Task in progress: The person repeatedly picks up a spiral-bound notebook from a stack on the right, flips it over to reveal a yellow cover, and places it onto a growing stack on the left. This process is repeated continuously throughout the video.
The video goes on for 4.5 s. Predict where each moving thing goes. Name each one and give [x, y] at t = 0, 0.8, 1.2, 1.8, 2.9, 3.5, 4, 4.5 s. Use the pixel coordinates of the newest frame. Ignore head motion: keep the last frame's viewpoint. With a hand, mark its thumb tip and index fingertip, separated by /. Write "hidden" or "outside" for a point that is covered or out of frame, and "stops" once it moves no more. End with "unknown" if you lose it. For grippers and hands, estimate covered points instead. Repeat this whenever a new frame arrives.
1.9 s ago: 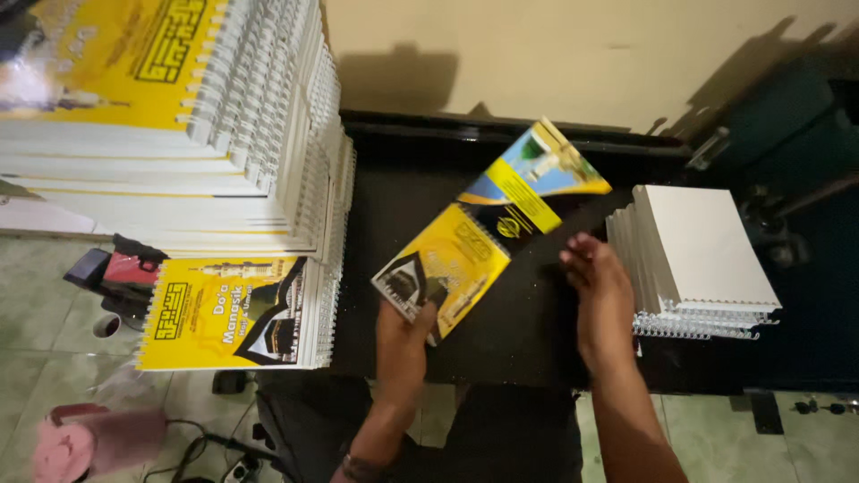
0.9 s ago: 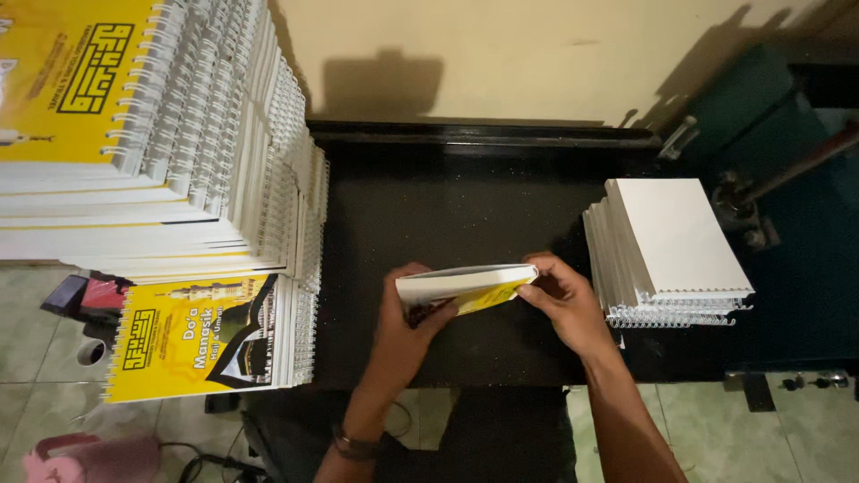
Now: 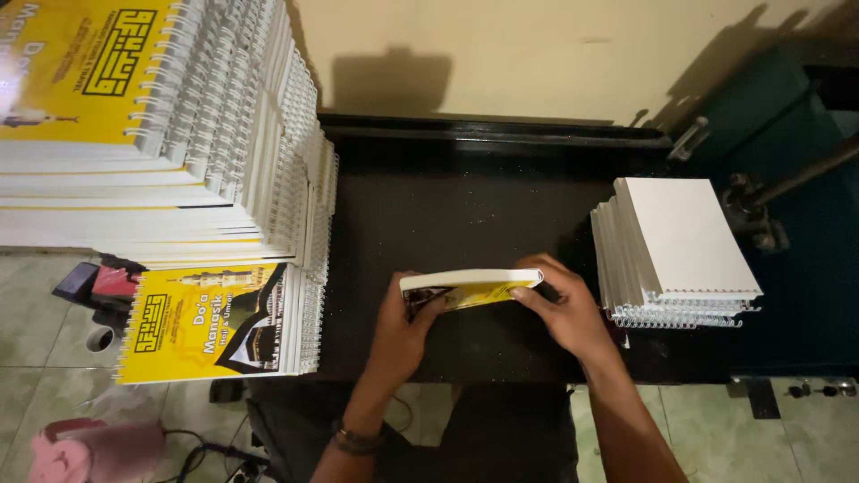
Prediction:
spiral notebook with yellow cover: [471, 288] [493, 279] [291, 331] [193, 319] stops
spiral notebook with yellow cover: [689, 236] [689, 236] [689, 236] [689, 236] [689, 236] [689, 236] [641, 261] [574, 295]
left hand: [440, 298]/[431, 290] [396, 360]/[355, 325] [201, 408]/[169, 367] [60, 386]/[68, 357] [189, 439]/[215, 433] [470, 350]/[485, 338] [474, 352]/[484, 337] [447, 334]/[448, 307]
right hand: [512, 291]/[509, 280] [551, 283]/[555, 256] [389, 338]/[375, 310] [271, 323]/[294, 278] [408, 332]/[404, 290] [736, 314]/[732, 304] unknown

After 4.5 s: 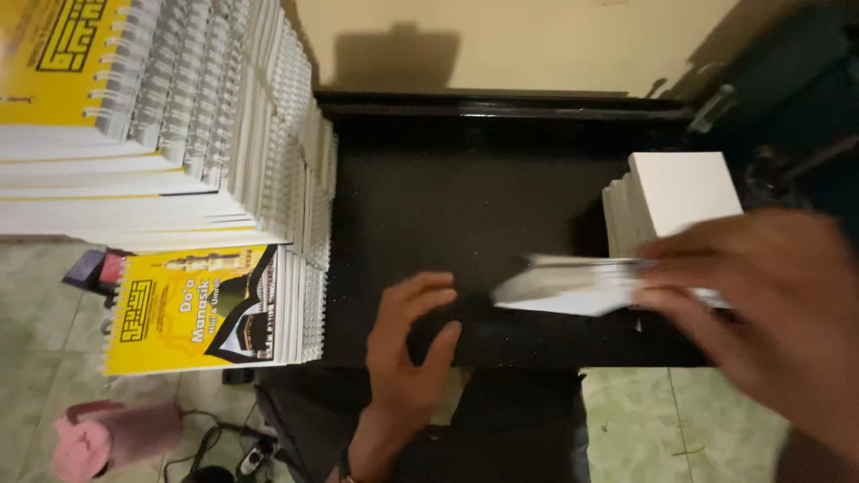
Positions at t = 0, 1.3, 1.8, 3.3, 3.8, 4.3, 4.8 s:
spiral notebook with yellow cover: [591, 283] [510, 269] [506, 259] [503, 156] stops
left hand: [454, 325]/[455, 297] [479, 291]/[459, 251] [467, 293]/[437, 249] [492, 207]/[461, 158] stops
right hand: [650, 306]/[645, 276] [535, 215]/[527, 197] [539, 228]/[549, 205] [510, 213]/[538, 170] stops

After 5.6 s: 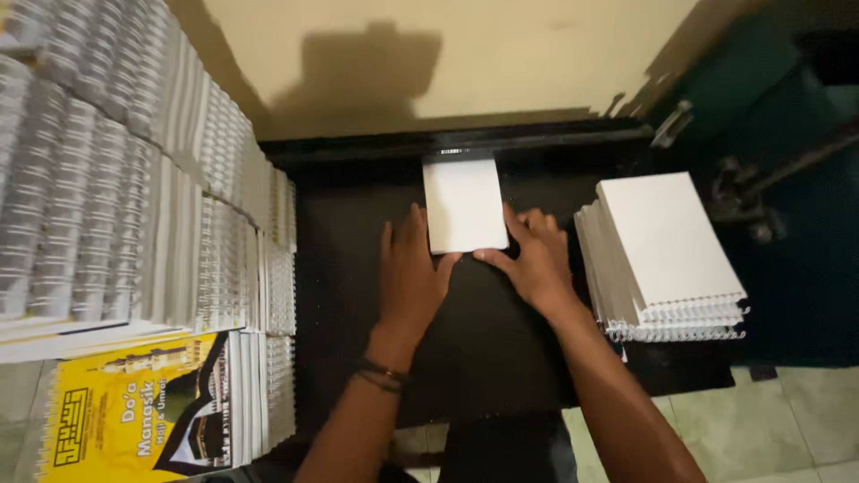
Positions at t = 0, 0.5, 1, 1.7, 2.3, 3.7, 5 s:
spiral notebook with yellow cover: [464, 204] [466, 206] [469, 282] [486, 309] [445, 315] [449, 327] [448, 435]
left hand: [459, 250]/[417, 205] [459, 253]/[417, 207] [452, 275]/[424, 251] [472, 355]/[427, 307] [434, 359]/[417, 320] [409, 370]/[358, 324] outside/[372, 469]
right hand: [476, 253]/[503, 206] [477, 254]/[502, 203] [488, 270]/[503, 246] [511, 328]/[500, 302] [455, 353]/[485, 272] [491, 345]/[485, 322] [487, 410]/[461, 371]

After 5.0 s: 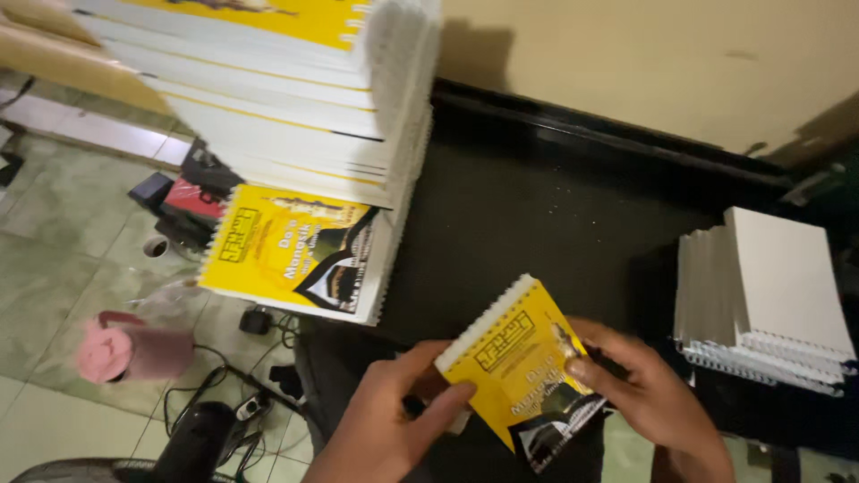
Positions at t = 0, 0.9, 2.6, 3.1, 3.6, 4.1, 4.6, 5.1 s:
spiral notebook with yellow cover: [523, 373] [303, 242] [266, 244] stops
spiral notebook with yellow cover: [792, 282] [792, 282] [792, 282] [792, 282] [792, 282] [740, 335] [573, 307] [590, 310]
left hand: [471, 385]/[477, 359] [193, 277]/[170, 243] [389, 400]/[400, 394] [495, 403]/[509, 406] [525, 395]/[545, 397] [571, 346]/[589, 331] [576, 317]/[577, 289] [589, 318]/[596, 286]
right hand: [573, 362]/[552, 324] [353, 255]/[380, 209] unknown

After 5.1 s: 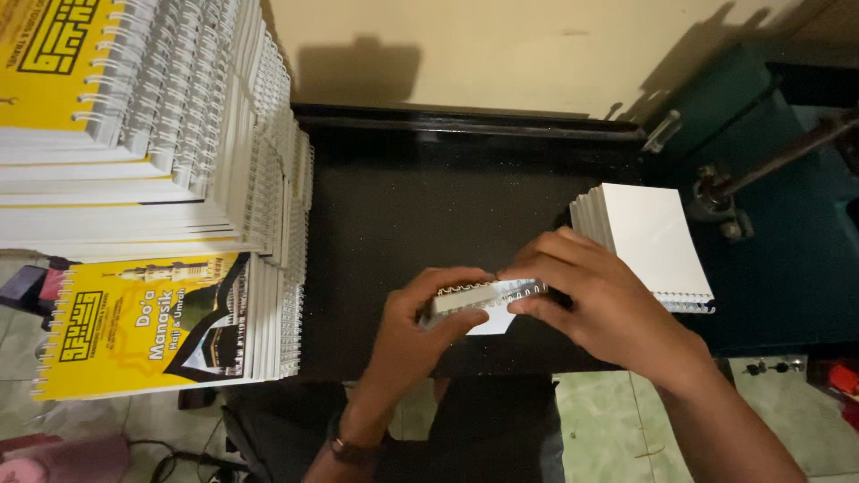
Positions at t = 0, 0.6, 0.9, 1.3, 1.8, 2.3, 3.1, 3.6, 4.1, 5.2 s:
spiral notebook with yellow cover: [483, 303] [490, 289] [482, 274] [475, 277] [469, 265] [474, 186] [474, 178] [477, 182] stops
left hand: [483, 312]/[483, 279] [461, 314]/[448, 277] [451, 301]/[430, 260] [454, 315]/[414, 271] [456, 322]/[429, 255] [464, 231]/[439, 178] [466, 222]/[439, 174] [466, 227]/[440, 182] stops
right hand: [510, 312]/[496, 279] [514, 272]/[504, 239] [499, 222]/[493, 213] [516, 282]/[526, 259] [479, 327]/[506, 266] [478, 237]/[507, 190] [481, 226]/[508, 184] stops

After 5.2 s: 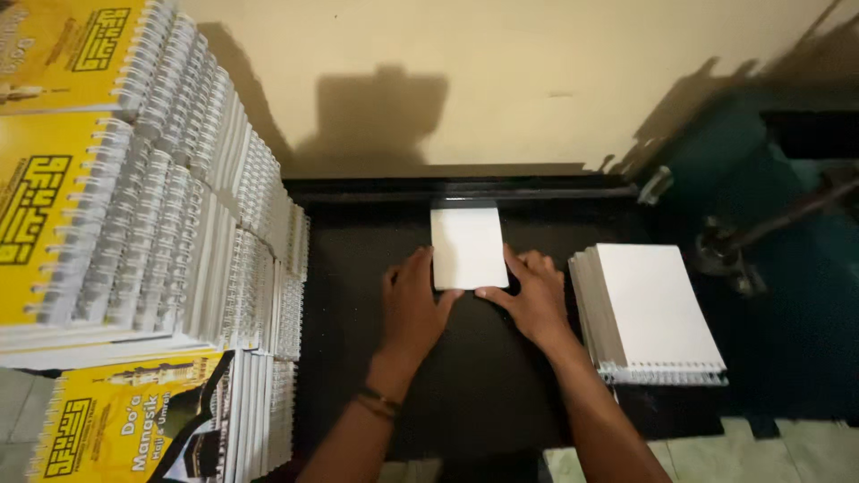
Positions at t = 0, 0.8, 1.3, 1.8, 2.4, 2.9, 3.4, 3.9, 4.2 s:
spiral notebook with yellow cover: [468, 247] [465, 243] [466, 245] [463, 321] [470, 375] [438, 337] [423, 359] [445, 370] [454, 379]
left hand: [458, 287]/[430, 245] [457, 286]/[428, 244] [456, 287]/[427, 244] [432, 304]/[406, 284] [436, 356]/[442, 332] [432, 378]/[428, 341] [413, 393]/[406, 368] [404, 408]/[376, 351] [424, 399]/[409, 367]
right hand: [477, 288]/[502, 242] [477, 286]/[502, 243] [477, 287]/[501, 242] [499, 299]/[502, 291] [497, 376]/[498, 330] [467, 388]/[480, 315] [541, 316]/[523, 290] [493, 371]/[489, 335] [485, 382]/[485, 344]

